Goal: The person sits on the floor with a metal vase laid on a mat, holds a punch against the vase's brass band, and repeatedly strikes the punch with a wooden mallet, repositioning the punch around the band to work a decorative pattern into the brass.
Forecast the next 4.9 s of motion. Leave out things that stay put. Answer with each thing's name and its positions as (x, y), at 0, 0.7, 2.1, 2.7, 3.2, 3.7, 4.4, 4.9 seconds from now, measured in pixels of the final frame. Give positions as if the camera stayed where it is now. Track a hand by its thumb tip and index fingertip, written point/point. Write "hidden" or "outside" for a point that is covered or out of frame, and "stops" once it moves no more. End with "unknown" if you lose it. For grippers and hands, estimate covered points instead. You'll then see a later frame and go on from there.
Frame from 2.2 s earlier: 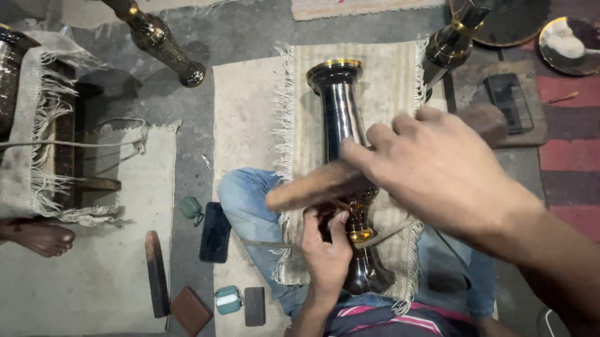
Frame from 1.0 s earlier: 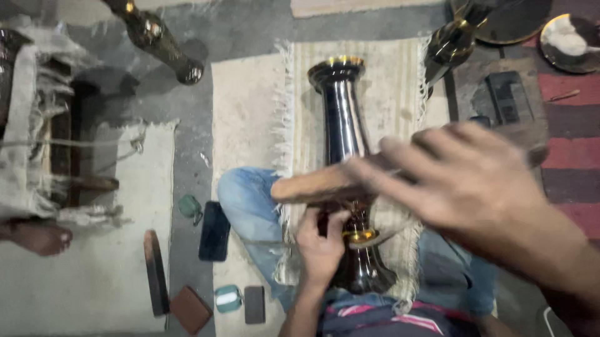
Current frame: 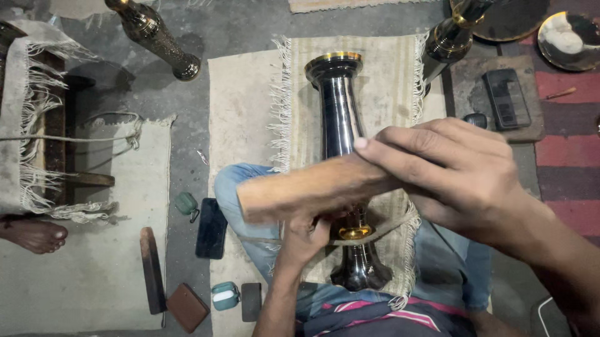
wooden mallet stick: (352, 177) (359, 160) (400, 236) (380, 171) (371, 186) (385, 173) (387, 180) (432, 149)
dark metal punch: (329, 204) (322, 201) (316, 195) (320, 199) hidden hidden (303, 202) (344, 197)
left hand: (328, 215)/(336, 198) (332, 209)/(328, 205) (334, 208)/(325, 198) (330, 207)/(319, 196) (333, 212)/(319, 199) (335, 217)/(338, 207) (324, 211)/(325, 203) (348, 216)/(340, 198)
right hand: (402, 175)/(368, 144) (381, 167)/(326, 136) (404, 249)/(392, 218) (424, 185)/(416, 149) (408, 178)/(397, 158) (430, 180)/(420, 150) (419, 189)/(407, 155) (403, 177)/(413, 158)

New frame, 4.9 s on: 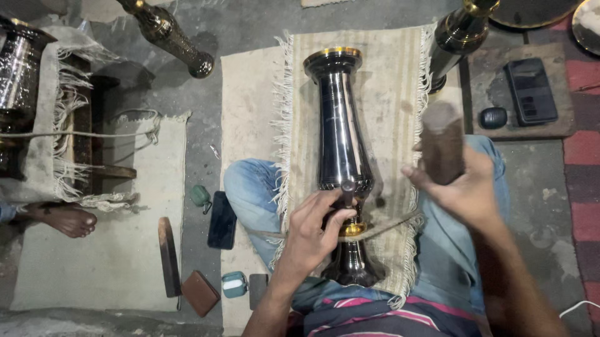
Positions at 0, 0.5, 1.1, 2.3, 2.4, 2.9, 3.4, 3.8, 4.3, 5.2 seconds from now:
wooden mallet stick: (442, 145) (393, 242) (358, 306) (440, 190) (455, 188) (455, 194) (453, 206) (443, 212) (454, 186) (484, 210)
dark metal punch: (348, 193) (330, 187) (309, 180) (380, 219) (382, 218) (392, 217) (394, 218) (392, 218) (375, 216) (387, 227)
left hand: (351, 212)/(343, 194) (313, 259)/(325, 231) (302, 199)/(302, 190) (360, 243)/(373, 214) (367, 242)/(372, 216) (369, 238)/(381, 216) (365, 237)/(384, 218) (358, 240)/(381, 216) (361, 244)/(363, 222) (365, 246)/(377, 222)
right hand: (411, 174)/(422, 154) (419, 257)/(399, 215) (384, 302)/(366, 277) (418, 211)/(436, 198) (418, 217)/(429, 204) (435, 227)/(447, 218) (436, 242)/(442, 229) (434, 240)/(440, 220) (442, 215)/(441, 190) (448, 243)/(457, 235)

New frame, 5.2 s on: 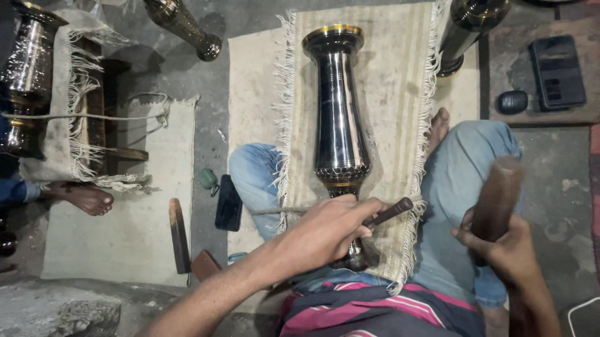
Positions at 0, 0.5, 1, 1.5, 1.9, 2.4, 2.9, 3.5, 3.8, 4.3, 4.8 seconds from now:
wooden mallet stick: (497, 199) (472, 214) (419, 188) (393, 176) (472, 157) (450, 208) (495, 196) (502, 183) (415, 186) (385, 184) (433, 163)
dark metal punch: (389, 213) (389, 219) (365, 210) (344, 216) (363, 210) (380, 226) (377, 217) (376, 225) (353, 219) (340, 221) (355, 217)
left hand: (367, 233)/(380, 209) (366, 235)/(382, 211) (355, 232)/(355, 209) (351, 234)/(345, 221) (357, 235)/(356, 210) (364, 238)/(372, 218) (365, 237)/(372, 208) (359, 240)/(369, 216) (350, 234)/(350, 218) (349, 234)/(343, 220) (354, 237)/(354, 218)
right hand: (457, 233)/(466, 224) (452, 235)/(462, 223) (458, 213)/(452, 180) (444, 191)/(425, 162) (453, 181)/(464, 151) (481, 228)/(475, 191) (476, 216)/(488, 194) (460, 214)/(470, 194) (456, 203)/(443, 173) (437, 189)/(408, 153) (451, 199)/(435, 136)

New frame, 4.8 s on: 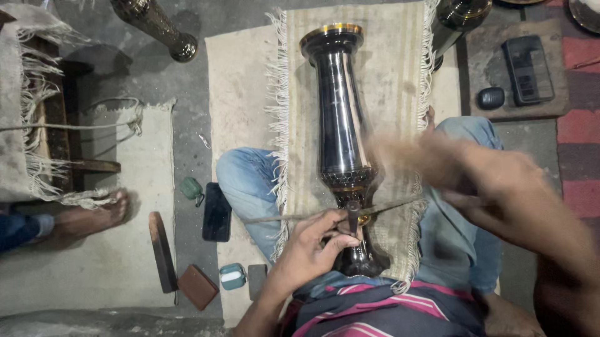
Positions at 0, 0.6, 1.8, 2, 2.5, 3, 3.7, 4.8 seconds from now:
wooden mallet stick: (427, 161) (431, 203) (424, 161) (388, 132) (386, 167) (430, 178) (405, 171) (409, 181)
dark metal punch: (352, 219) (359, 226) (347, 220) (334, 214) (324, 218) (344, 220) (334, 213) (351, 214)
left hand: (353, 240)/(351, 220) (355, 244)/(359, 226) (348, 238)/(351, 225) (345, 233)/(344, 221) (341, 235)/(336, 227) (355, 232)/(342, 216) (343, 229)/(325, 205) (346, 233)/(345, 206)
right hand: (445, 195)/(428, 134) (477, 216)/(436, 165) (440, 191)/(418, 148) (414, 168)/(404, 110) (387, 187)/(345, 157) (401, 208)/(410, 162) (453, 171)/(415, 136) (460, 193)/(425, 158)

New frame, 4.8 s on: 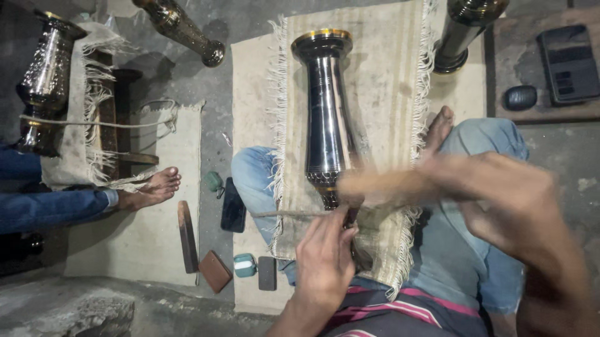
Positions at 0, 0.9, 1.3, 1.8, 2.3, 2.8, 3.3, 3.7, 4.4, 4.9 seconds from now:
wooden mallet stick: (412, 183) (488, 186) (489, 187) (404, 181) (393, 181) (385, 183) (459, 166) (552, 159) (419, 185) (359, 162)
dark metal punch: (352, 213) (375, 207) (376, 208) (347, 214) (336, 218) (339, 220) (356, 211) (373, 215) (358, 215) (331, 218)
left hand: (346, 232)/(345, 206) (343, 235)/(371, 197) (343, 236)/(368, 198) (348, 231)/(344, 216) (347, 232)/(333, 210) (350, 231)/(337, 209) (354, 231)/(354, 202) (356, 233)/(369, 204) (352, 231)/(354, 207) (346, 236)/(341, 221)
right hand: (470, 199)/(428, 161) (488, 210)/(504, 163) (466, 203)/(487, 166) (463, 188)/(407, 158) (469, 195)/(396, 157) (436, 181)/(380, 154) (483, 197)/(472, 144) (493, 182)/(559, 121) (483, 204)/(422, 164) (429, 181)/(368, 137)

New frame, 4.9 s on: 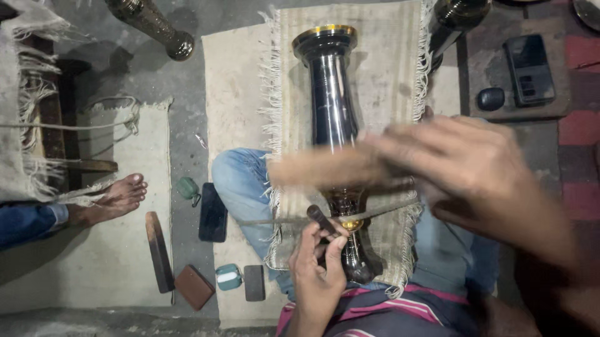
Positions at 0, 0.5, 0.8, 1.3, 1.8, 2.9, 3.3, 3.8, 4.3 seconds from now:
wooden mallet stick: (361, 164) (365, 170) (363, 170) (432, 171) (475, 161) (379, 166) (385, 282) (367, 254) (379, 251)
dark metal punch: (322, 221) (319, 217) (325, 214) (348, 215) (354, 222) (314, 220) (298, 218) (278, 201) (293, 210)
black metal vase with brass bands: (336, 139) (336, 139) (336, 139) (336, 139) (336, 139) (336, 139) (336, 139) (348, 147) (337, 146)
left hand: (338, 238)/(333, 224) (338, 233)/(318, 208) (340, 232)/(328, 209) (346, 233)/(348, 217) (341, 236)/(354, 216) (334, 233)/(323, 221) (324, 225)/(308, 214) (298, 219)/(291, 199) (318, 221)/(305, 203)
right hand: (429, 181)/(373, 139) (433, 169)/(372, 144) (431, 184)/(368, 140) (469, 197)/(440, 146) (459, 183)/(482, 116) (404, 176)/(340, 154) (393, 302)/(379, 257) (377, 274)/(371, 238) (383, 272)/(377, 238)

